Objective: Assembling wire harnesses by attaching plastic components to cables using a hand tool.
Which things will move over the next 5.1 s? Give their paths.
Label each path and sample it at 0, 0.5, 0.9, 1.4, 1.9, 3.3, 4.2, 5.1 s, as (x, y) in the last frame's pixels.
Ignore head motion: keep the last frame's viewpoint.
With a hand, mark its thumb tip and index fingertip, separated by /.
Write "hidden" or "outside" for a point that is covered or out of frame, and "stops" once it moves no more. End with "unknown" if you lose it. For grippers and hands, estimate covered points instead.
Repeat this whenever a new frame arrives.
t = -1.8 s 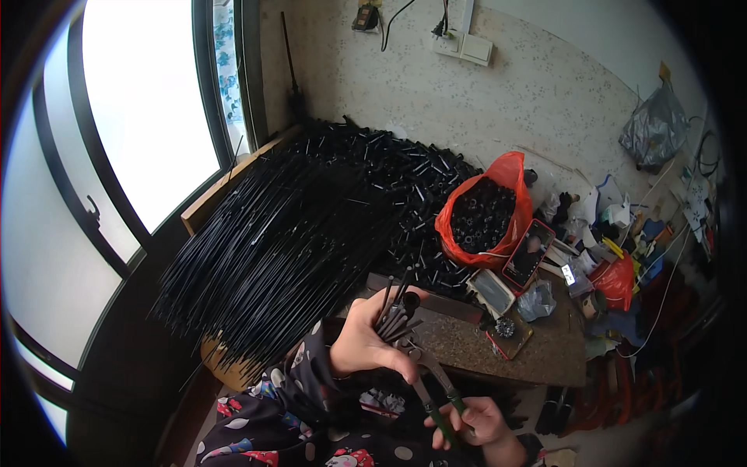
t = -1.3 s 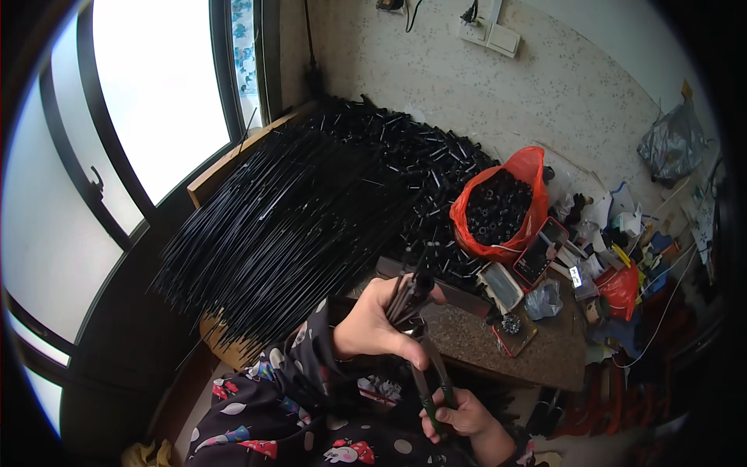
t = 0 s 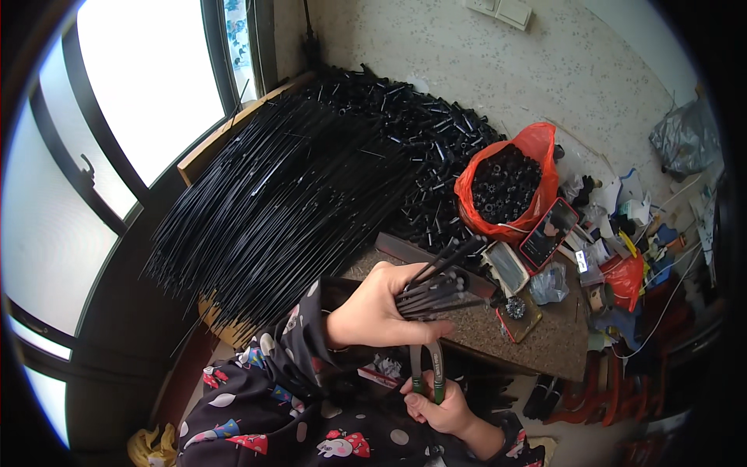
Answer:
green-handled pincers: (426, 363) (443, 354) (462, 332) (455, 340) (446, 334) (460, 338) (455, 332) (500, 291)
black rib bundle with plastic runner: (434, 291) (418, 294) (385, 289) (390, 279) (374, 278) (412, 285) (416, 283) (426, 300)
left hand: (448, 338)/(451, 300) (444, 328)/(436, 281) (413, 325)/(406, 308) (405, 317)/(403, 298) (417, 310)/(415, 281) (443, 356)/(439, 285) (461, 326)/(453, 285) (454, 337)/(455, 301)
right hand: (409, 398)/(405, 386) (428, 382)/(435, 368) (467, 386)/(473, 370) (484, 383)/(483, 365) (455, 360)/(479, 331) (453, 359)/(471, 335) (441, 360)/(443, 359) (510, 311)/(514, 302)

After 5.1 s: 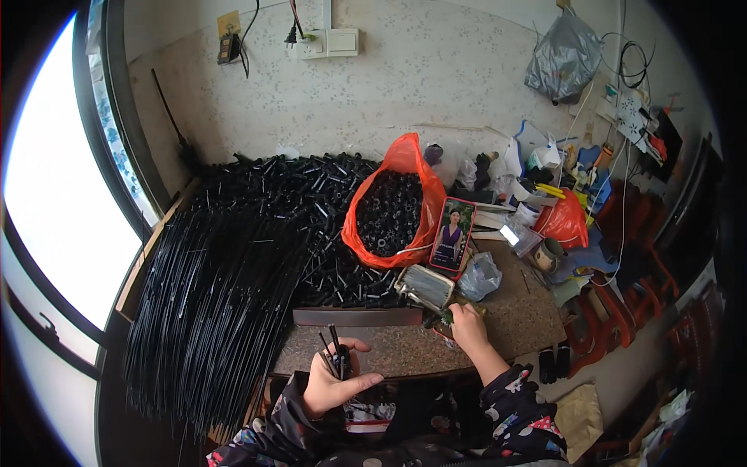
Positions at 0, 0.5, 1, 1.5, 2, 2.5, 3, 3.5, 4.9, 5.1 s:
green-handled pincers: (434, 307) (453, 331) (458, 364) (417, 329) (381, 410) (392, 402) (394, 399) (425, 349) (412, 348) (412, 348)
black rib bundle with plastic runner: (337, 360) (384, 370) (374, 381) (356, 395) (314, 365) (327, 365) (311, 365) (208, 361) (395, 367) (414, 359)
left hand: (378, 380)/(366, 349) (420, 392)/(401, 338) (404, 394)/(362, 335) (383, 415)/(379, 354) (357, 394)/(349, 357) (359, 383)/(345, 365) (356, 380)/(343, 358) (248, 384)/(248, 377) (393, 352)/(396, 343) (384, 255)/(383, 247)
right hand: (454, 320)/(452, 310) (402, 380)/(410, 366) (385, 388)/(399, 379) (379, 396)/(389, 373) (392, 431)/(371, 410) (397, 423)/(391, 409) (391, 415)/(385, 392) (429, 366)/(443, 351) (426, 364)/(419, 355) (433, 328)/(425, 323)

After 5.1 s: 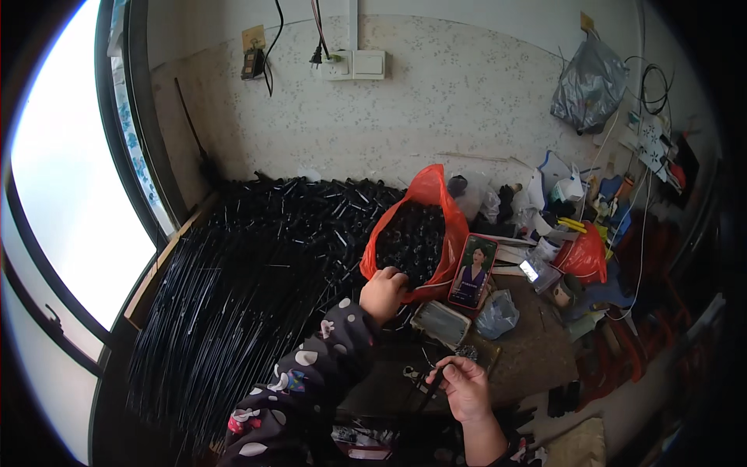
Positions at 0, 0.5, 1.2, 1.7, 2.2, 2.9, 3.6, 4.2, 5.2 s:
green-handled pincers: (424, 381) (424, 381) (424, 381) (424, 381) (424, 381) (424, 381) (424, 381) (400, 419) (405, 428)
black rib bundle with plastic runner: (426, 399) (433, 402) (373, 448) (378, 441) (393, 427) (367, 448) (320, 419) (328, 409) (342, 412)
round black plastic cap: hidden hidden hidden (398, 409) (406, 407) (376, 432) (316, 412) hidden (339, 403)
left hand: (405, 291)/(404, 283) (393, 283)/(395, 280) (362, 419)/(372, 414) (374, 414)/(367, 403) (388, 413)/(387, 404) (365, 432)/(393, 431) (346, 425)/(340, 426) (321, 378)/(350, 368) (372, 425)/(365, 390)
right hand: (448, 370)/(441, 365) (459, 371)/(455, 365) (394, 426)/(394, 412) (400, 420)/(394, 400) (410, 416)/(411, 394) (375, 450)/(395, 392) (434, 425)/(440, 407) (419, 456)/(429, 445) (400, 459)/(398, 432)

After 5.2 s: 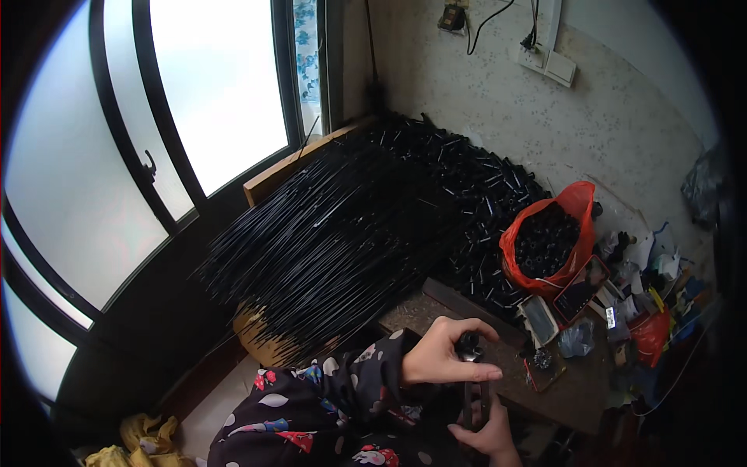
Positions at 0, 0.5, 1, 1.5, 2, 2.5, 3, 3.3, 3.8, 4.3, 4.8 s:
green-handled pincers: (476, 397) (481, 390) (471, 405) (532, 355) (530, 351) (537, 339) (576, 342) (568, 363) (561, 394) (475, 398) (478, 402)
black rib bundle with plastic runner: (467, 351) (460, 346) (467, 349) (467, 344) (476, 348) (468, 367) (478, 374) (498, 378) (492, 379) (463, 345) (467, 351)
round black plastic cap: (469, 342) (460, 341) (465, 343) (457, 340) (467, 346) (462, 364) (472, 370) (494, 374) (489, 374) (460, 340) (464, 347)
left hand: (491, 372)/(494, 338) (480, 389)/(491, 338) (492, 371)/(493, 348) (489, 364)/(492, 332) (492, 370)/(498, 341) (485, 387)/(495, 363) (494, 394)/(506, 367) (517, 395)/(526, 352) (508, 397)/(516, 341) (488, 373)/(492, 340) (491, 364)/(492, 341)
right hand: (458, 424)/(471, 397) (476, 408)/(499, 384) (463, 430)/(452, 406) (515, 377)/(521, 373) (536, 370)/(541, 362) (540, 362)/(550, 355) (546, 359)/(554, 356) (512, 389)/(520, 377) (493, 381)/(515, 377) (465, 425)/(458, 407) (471, 424)/(471, 412)

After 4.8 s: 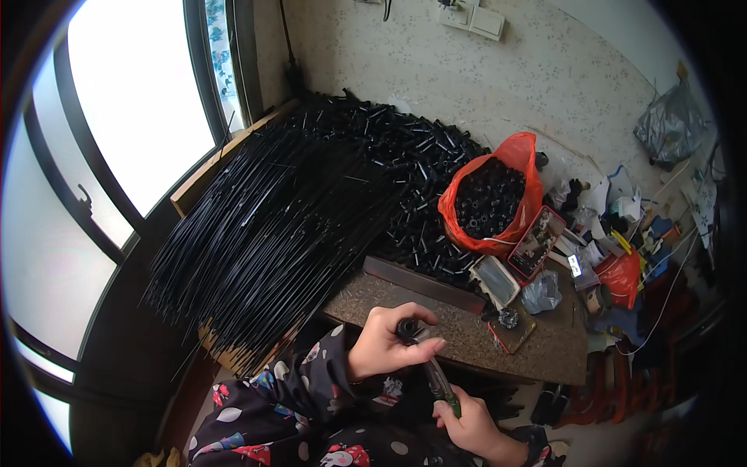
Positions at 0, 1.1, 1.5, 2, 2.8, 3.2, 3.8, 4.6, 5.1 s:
green-handled pincers: (439, 381) (451, 331) (451, 324) (432, 330) (404, 330) (426, 334) (473, 332) stops
black rib bundle with plastic runner: (406, 334) (357, 308) (582, 297) (560, 357) stops
round black plastic cap: (406, 328) (365, 307) hidden hidden hidden hidden hidden hidden hidden
bunch of thin black ribs: hidden hidden hidden hidden hidden hidden hidden (284, 201) (393, 114)
left hand: (440, 342)/(436, 318) (374, 323)/(397, 284) (488, 378)/(505, 345) (453, 370)/(466, 364) (414, 377)/(435, 363) (436, 392)/(454, 387) (301, 252)/(299, 251) (282, 216)/(270, 217) (389, 144)/(374, 158)
right hand: (439, 403)/(437, 390) (439, 360)/(458, 333) (564, 351)/(581, 339) (484, 357)/(496, 333) (441, 371)/(451, 337) (450, 348)/(417, 349) (467, 353)/(473, 329) stops

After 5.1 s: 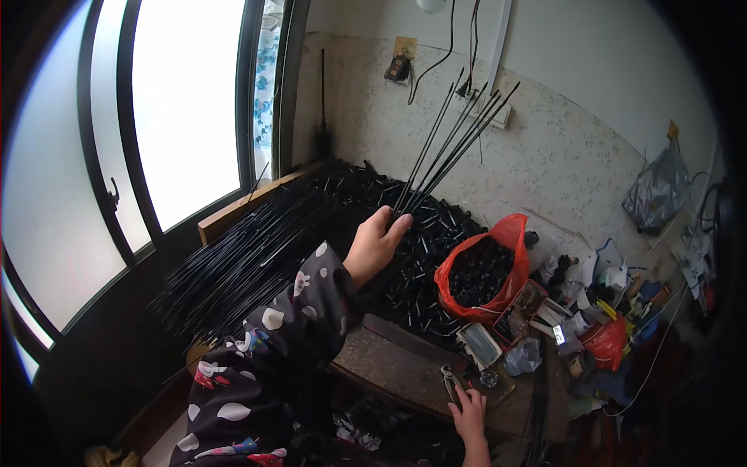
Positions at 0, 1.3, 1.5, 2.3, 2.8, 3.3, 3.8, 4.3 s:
bunch of thin black ribs: (411, 196) (455, 314) (454, 325) (425, 371) (415, 355) (414, 359) (412, 351) (425, 344)
single thin black rib: hidden (318, 258) (378, 232) hidden hidden hidden hidden hidden
left hand: (405, 219)/(391, 229) (310, 281)/(303, 281) (365, 264)/(372, 271) (400, 420)/(412, 415) (389, 410)/(422, 377) (397, 410)/(417, 407) (403, 407)/(418, 400) (424, 396)/(438, 392)
right hand: (451, 406)/(459, 387) (436, 383)/(433, 371) (435, 382)/(432, 369) (456, 332)/(429, 336) (480, 382)/(426, 385) (450, 358)/(429, 348) (415, 393)/(415, 369) (478, 351)/(480, 350)

